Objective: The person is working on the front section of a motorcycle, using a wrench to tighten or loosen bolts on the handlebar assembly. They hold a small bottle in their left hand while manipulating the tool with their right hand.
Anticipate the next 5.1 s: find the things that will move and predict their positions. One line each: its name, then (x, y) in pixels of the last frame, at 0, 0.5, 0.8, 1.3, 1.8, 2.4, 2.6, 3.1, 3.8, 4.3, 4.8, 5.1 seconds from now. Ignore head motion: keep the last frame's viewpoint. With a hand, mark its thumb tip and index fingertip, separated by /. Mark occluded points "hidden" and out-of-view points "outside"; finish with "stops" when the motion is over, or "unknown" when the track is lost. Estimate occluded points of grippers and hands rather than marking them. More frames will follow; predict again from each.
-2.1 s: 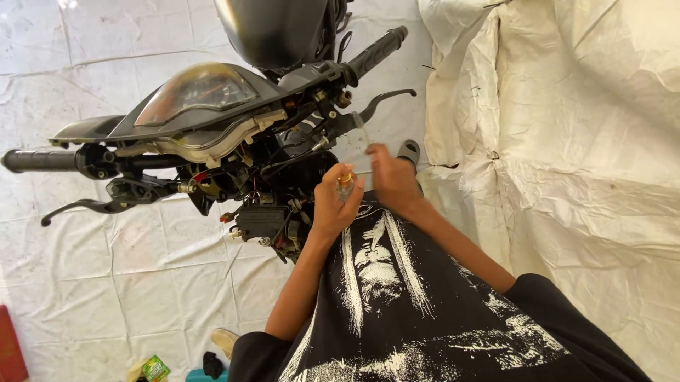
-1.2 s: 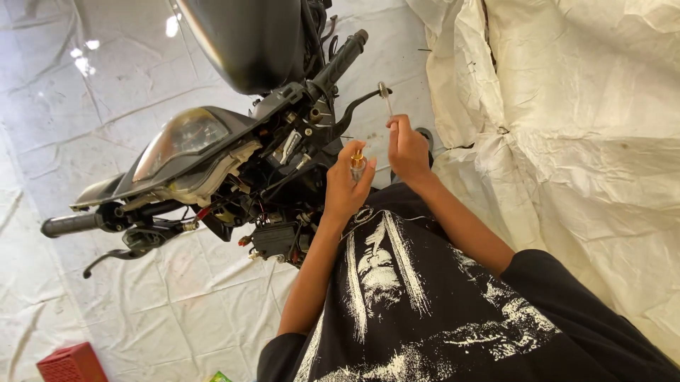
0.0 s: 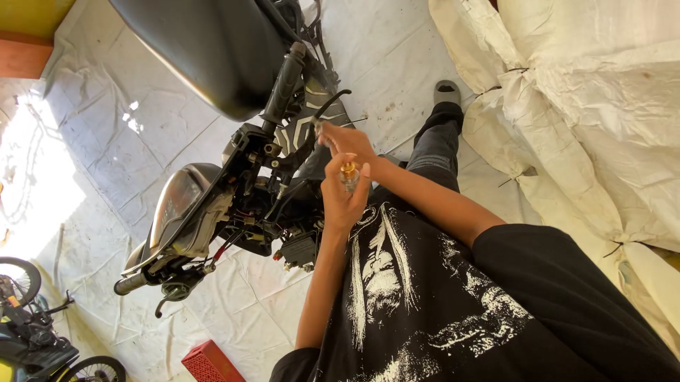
small clear spray bottle with gold nozzle: (350, 176) (343, 179) (332, 175) (325, 153) (341, 141) (348, 114) (343, 111) (350, 121) (358, 136) (353, 137) (337, 144) (316, 153)
clear-handled toothbrush-like tool: (322, 134) (358, 101) (358, 100) (323, 81) (327, 101) (343, 93) (348, 88) (356, 95) (332, 93) (323, 101) (331, 95) (317, 106)
left hand: (365, 167)/(354, 155) (356, 170)/(343, 159) (343, 163)/(329, 153) (336, 135)/(316, 133) (347, 121)/(321, 138) (352, 97)/(329, 108) (346, 96)/(324, 108) (351, 109)/(327, 122) (354, 127)/(332, 145) (350, 124)/(328, 147) (333, 132)/(313, 154) (320, 132)/(297, 151)
right hand: (322, 139)/(318, 138) (373, 116)/(370, 122) (374, 110)/(376, 118) (332, 62)/(363, 56) (330, 81)/(349, 82) (352, 70)/(360, 77) (352, 74)/(369, 68) (371, 80)/(390, 78) (337, 71)/(359, 74) (328, 84)/(343, 84) (340, 76)/(349, 68) (327, 90)/(343, 79)

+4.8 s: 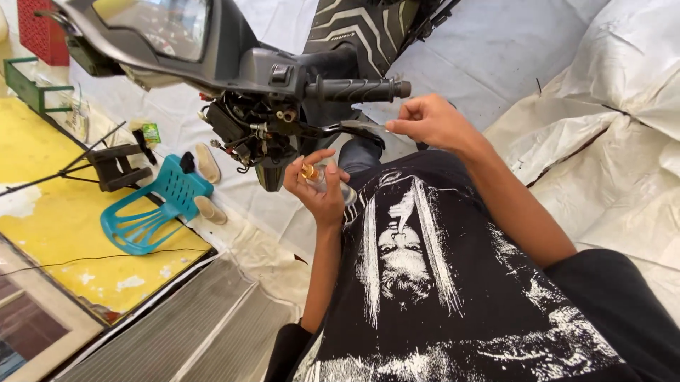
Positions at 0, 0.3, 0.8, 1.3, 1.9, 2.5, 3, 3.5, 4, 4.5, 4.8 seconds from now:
small clear spray bottle with gold nozzle: (320, 178) (302, 167) (282, 163) (288, 160) (270, 167) (251, 160) (248, 160) (245, 159) (244, 159) (248, 156) (248, 155)
clear-handled toothbrush-like tool: (371, 126) (351, 129) (313, 133) (313, 132) (312, 121) (312, 119) (310, 113) (302, 109) (301, 109) (295, 129) (303, 126)
left hand: (330, 166)/(299, 162) (322, 157)/(293, 148) (301, 165)/(284, 141) (302, 161)/(297, 140) (291, 176)/(271, 145) (264, 158)/(254, 141) (258, 156)/(251, 144) (256, 158)/(251, 144) (254, 156)/(249, 142) (262, 155)/(256, 142) (262, 151)/(257, 140)
right hand: (392, 129)/(403, 135) (368, 137)/(386, 144) (321, 148)/(340, 156) (322, 164)/(326, 146) (316, 152)/(317, 138) (314, 144)/(321, 129) (309, 129)/(322, 121) (303, 120)/(313, 111) (304, 130)/(311, 118) (300, 153)/(300, 137) (308, 154)/(310, 140)

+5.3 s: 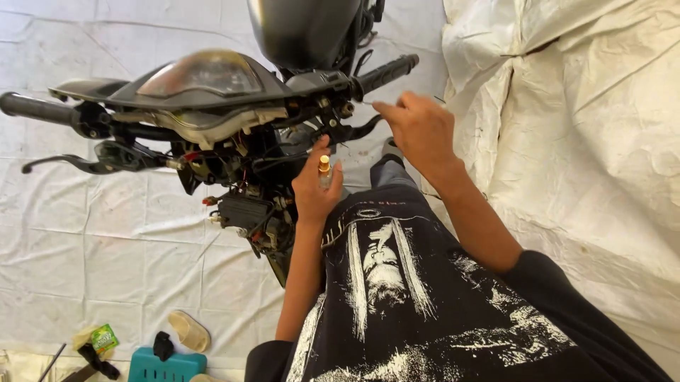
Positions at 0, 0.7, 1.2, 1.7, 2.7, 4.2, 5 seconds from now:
small clear spray bottle with gold nozzle: (324, 172) (327, 173) (329, 172) (329, 167) (377, 139) (372, 151) (370, 153)
clear-handled toothbrush-like tool: (368, 104) (362, 99) (360, 99) (373, 83) (346, 84) (347, 93) (366, 56)
left hand: (337, 161)/(331, 150) (337, 162)/(330, 147) (339, 160)/(331, 149) (343, 148)/(329, 143) (375, 117)/(364, 126) (374, 134)/(361, 139) (372, 136)/(362, 140)
right hand: (390, 110)/(378, 107) (367, 107)/(366, 102) (367, 106)/(368, 101) (384, 73)/(395, 73) (335, 72)/(343, 75) (342, 81)/(346, 85) (356, 42)/(362, 27)

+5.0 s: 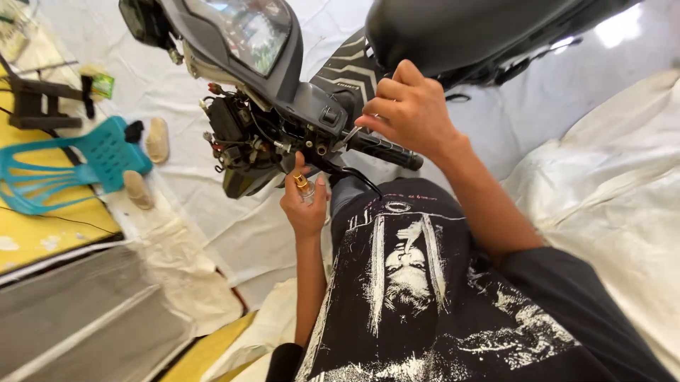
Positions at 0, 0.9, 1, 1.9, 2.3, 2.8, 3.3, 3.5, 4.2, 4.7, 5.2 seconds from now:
small clear spray bottle with gold nozzle: (305, 190) (308, 189) (304, 191) (277, 191) (273, 187) (267, 187) (270, 187) (269, 186) (266, 185) (272, 184) (272, 183)
clear-handled toothbrush-like tool: (352, 134) (339, 146) (341, 145) (357, 146) (357, 159) (324, 163) (315, 165) (323, 157) (369, 186) (364, 211) (358, 200)
left hand: (321, 181)/(310, 176) (316, 181)/(298, 162) (313, 182)/(300, 167) (289, 194)/(279, 165) (284, 192)/(279, 164) (278, 191)/(278, 172) (278, 189)/(280, 178) (279, 188)/(281, 174) (277, 189)/(278, 176) (282, 184)/(285, 176) (285, 186)/(288, 176)
right hand: (356, 117)/(372, 111) (344, 127)/(357, 124) (348, 128)/(361, 125) (363, 137)/(376, 139) (355, 151)/(377, 153) (320, 158)/(342, 165) (316, 157)/(335, 165) (323, 143)/(339, 151) (379, 195)/(390, 203) (349, 227)/(349, 226) (337, 208)/(328, 205)

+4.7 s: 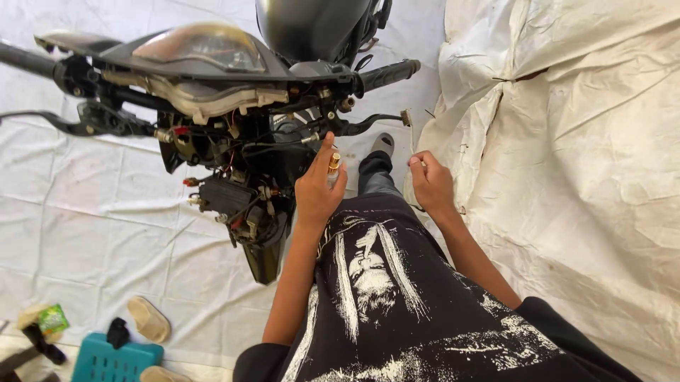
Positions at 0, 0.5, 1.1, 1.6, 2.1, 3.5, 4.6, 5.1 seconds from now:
clear-handled toothbrush-like tool: (411, 139) (395, 141) (371, 143) (360, 152) (384, 131) (379, 133) (368, 149) (351, 132)
right hand: (412, 161)/(409, 165) (385, 163)/(376, 169) (371, 167)/(366, 177) (373, 162)/(365, 173) (377, 138)/(370, 140) (383, 158)/(372, 164) (373, 170)/(365, 177) (362, 151)/(361, 158)

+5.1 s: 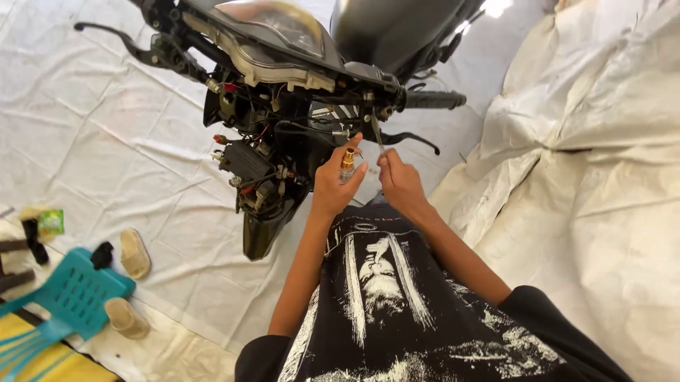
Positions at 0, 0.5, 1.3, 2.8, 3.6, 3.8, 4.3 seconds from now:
small clear spray bottle with gold nozzle: (347, 168) (362, 170) (331, 157) (322, 156) stops
clear-handled toothbrush-like tool: (379, 139) (373, 149) (374, 149) (362, 137) (359, 133) (357, 148) (358, 140)
left hand: (366, 165)/(362, 152) (384, 158)/(372, 145) (347, 150)/(341, 131) (335, 152)/(335, 142) stops
right hand: (384, 160)/(381, 166) (383, 164)/(383, 175) (385, 165)/(378, 174) (370, 162)/(366, 151) (368, 154)/(362, 141) (363, 169)/(361, 157) (359, 163)/(360, 150)

